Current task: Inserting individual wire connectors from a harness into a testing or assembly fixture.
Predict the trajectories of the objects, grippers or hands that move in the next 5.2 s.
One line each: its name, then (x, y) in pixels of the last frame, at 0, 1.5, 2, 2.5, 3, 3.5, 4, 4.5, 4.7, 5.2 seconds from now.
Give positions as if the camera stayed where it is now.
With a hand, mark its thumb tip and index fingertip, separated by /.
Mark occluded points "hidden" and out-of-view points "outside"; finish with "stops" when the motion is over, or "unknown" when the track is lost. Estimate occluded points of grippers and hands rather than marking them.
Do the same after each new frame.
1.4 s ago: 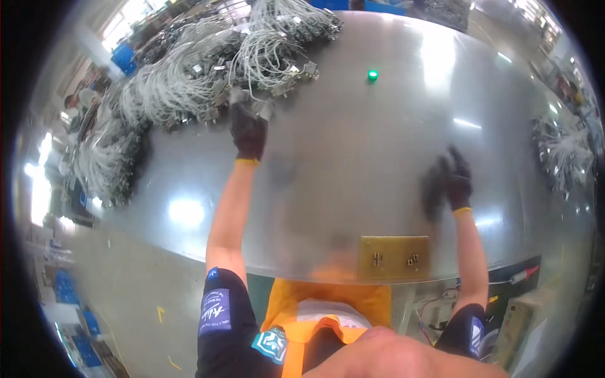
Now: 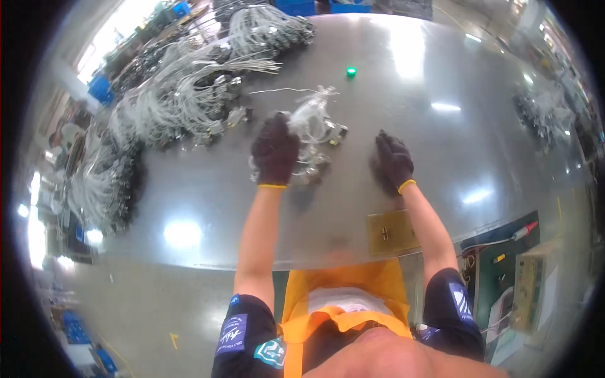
tied bundle of white wires with metal connectors: (307, 134) (317, 206) (317, 205) (331, 217) (333, 229) (307, 199) (302, 197) (283, 209) (305, 208) (323, 206)
left hand: (291, 134)/(285, 116) (296, 201)/(300, 183) (299, 208)/(295, 181) (334, 210)/(344, 201) (355, 210)/(370, 198) (353, 227)/(360, 200) (359, 220)/(359, 212) (340, 186)/(341, 180) (359, 196)/(351, 189) (374, 195)/(380, 180)
right hand: (381, 140)/(383, 133) (332, 208)/(325, 183) (301, 259)/(313, 221) (311, 249)/(309, 231) (328, 250)/(332, 218) (361, 251)/(382, 188) (316, 217)/(337, 135) (330, 243)/(327, 231) (446, 187)/(436, 172) (452, 187)/(445, 170)

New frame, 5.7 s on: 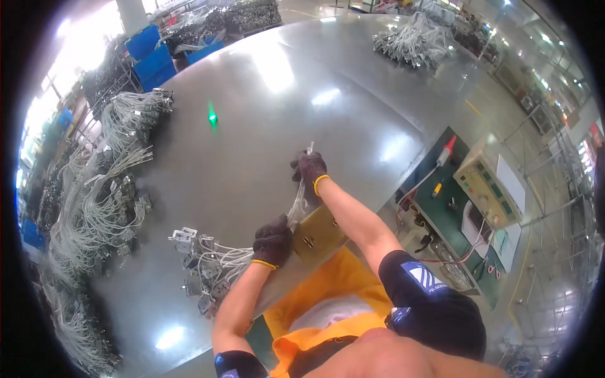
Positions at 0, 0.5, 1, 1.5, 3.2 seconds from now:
tied bundle of white wires with metal connectors: (241, 255) (230, 258) (234, 241) (259, 214) (229, 222)
left hand: (292, 227)/(286, 227) (292, 232)/(286, 231) (297, 218)/(289, 215) (311, 179)/(298, 171) (283, 273)/(279, 268)
right hand: (296, 155)/(294, 156) (227, 216)/(229, 210) (389, 181)/(395, 168) (446, 190)/(448, 183) (411, 251)/(418, 245)

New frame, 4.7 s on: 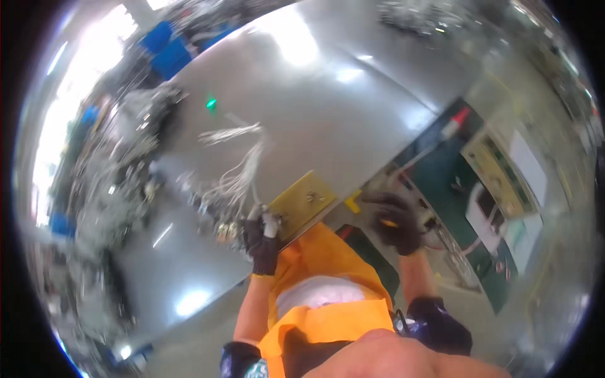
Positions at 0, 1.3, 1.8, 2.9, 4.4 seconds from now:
tied bundle of white wires with metal connectors: (234, 184) (235, 181) (232, 181) (233, 177) (249, 171)
small yellow-handled screwdriver: (388, 223) (305, 201) hidden (334, 167) (325, 180)
left hand: (273, 222)/(260, 206) (305, 209)/(289, 189) (303, 205)/(294, 190) (286, 214)/(269, 191) (283, 211)/(273, 194)
right hand: (415, 214)/(412, 212) (307, 213)/(303, 201) (302, 213)/(307, 207) (322, 169)/(326, 144) (313, 188)/(313, 172)

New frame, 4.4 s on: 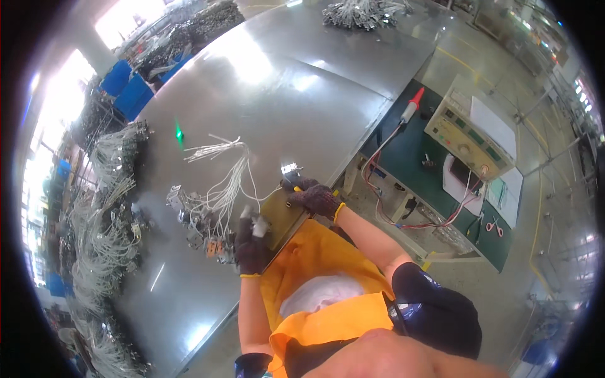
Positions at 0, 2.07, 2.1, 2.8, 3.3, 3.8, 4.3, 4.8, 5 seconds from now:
tied bundle of white wires with metal connectors: (225, 197) (213, 206) (213, 204) (219, 195) (220, 203) (216, 225) (217, 220) stops
small yellow-handled screwdriver: (297, 188) (281, 217) (281, 216) (293, 191) (304, 187) (303, 178) (282, 216) (284, 211) (285, 209)
left hand: (265, 227)/(252, 214) (276, 220)/(256, 207) (271, 220)/(248, 204) (213, 204)/(207, 187) (274, 224)/(265, 204) (268, 226)/(252, 215) (279, 220)/(263, 205) (285, 214)/(277, 211) (285, 216)/(275, 212)
right hand: (287, 199)/(284, 184) (290, 227)/(281, 217) (288, 230)/(277, 217) (286, 193)/(281, 182) (294, 190)/(295, 187) (293, 187)/(296, 180) (282, 222)/(276, 209) (289, 218)/(288, 214) (292, 220)/(292, 216)

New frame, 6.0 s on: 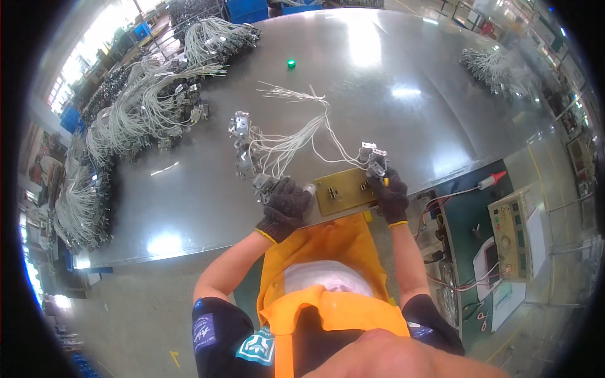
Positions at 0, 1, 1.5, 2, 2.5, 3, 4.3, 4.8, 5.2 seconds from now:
small yellow-handled screwdriver: (385, 180) (311, 179) (321, 191) (326, 191) (331, 192) (336, 192) hidden (353, 204) (316, 170)
left hand: (306, 205)/(310, 191) (308, 229)/(313, 214) (255, 180)/(244, 163) (334, 211)/(330, 187) (325, 209)/(314, 178) (312, 209)/(309, 191) (347, 193)/(345, 175) (303, 202)/(312, 185) (302, 203)/(309, 185)
right hand: (371, 177)/(377, 170) (309, 196)/(306, 177) (308, 192)/(308, 197) (318, 204)/(317, 193) (344, 192)/(341, 186) (324, 196)/(322, 190) (352, 196)/(354, 196) (342, 205)/(338, 195) (307, 171)/(317, 159)

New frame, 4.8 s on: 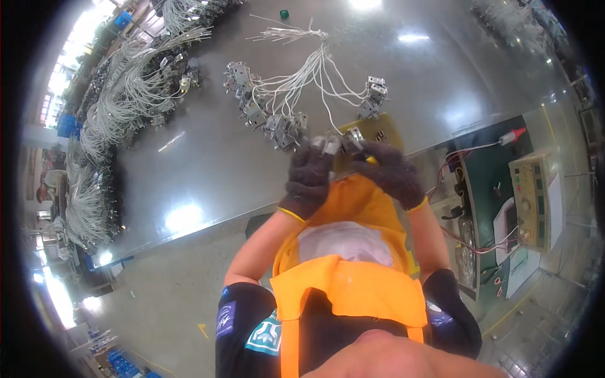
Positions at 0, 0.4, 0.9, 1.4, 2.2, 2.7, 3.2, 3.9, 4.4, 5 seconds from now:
small yellow-handled screwdriver: (370, 159) (325, 122) (308, 117) (332, 121) (373, 129) (376, 146) (367, 147) (389, 150) (416, 155) (395, 183)
left hand: (313, 159)/(322, 139) (312, 160)/(318, 140) (288, 150)/(282, 123) (329, 159)/(316, 132) (347, 154)/(335, 129) (359, 147)/(342, 123) (354, 148)/(345, 125) (360, 149)/(357, 132) (369, 148)/(356, 127) (361, 152)/(366, 128)
right hand: (357, 161)/(352, 150) (315, 124)/(324, 109) (293, 118)/(295, 115) (306, 131)/(303, 118) (368, 140)/(364, 130) (379, 161)/(377, 146) (373, 158)/(372, 146) (366, 152)/(367, 149) (422, 172)/(412, 158) (438, 211)/(436, 213)

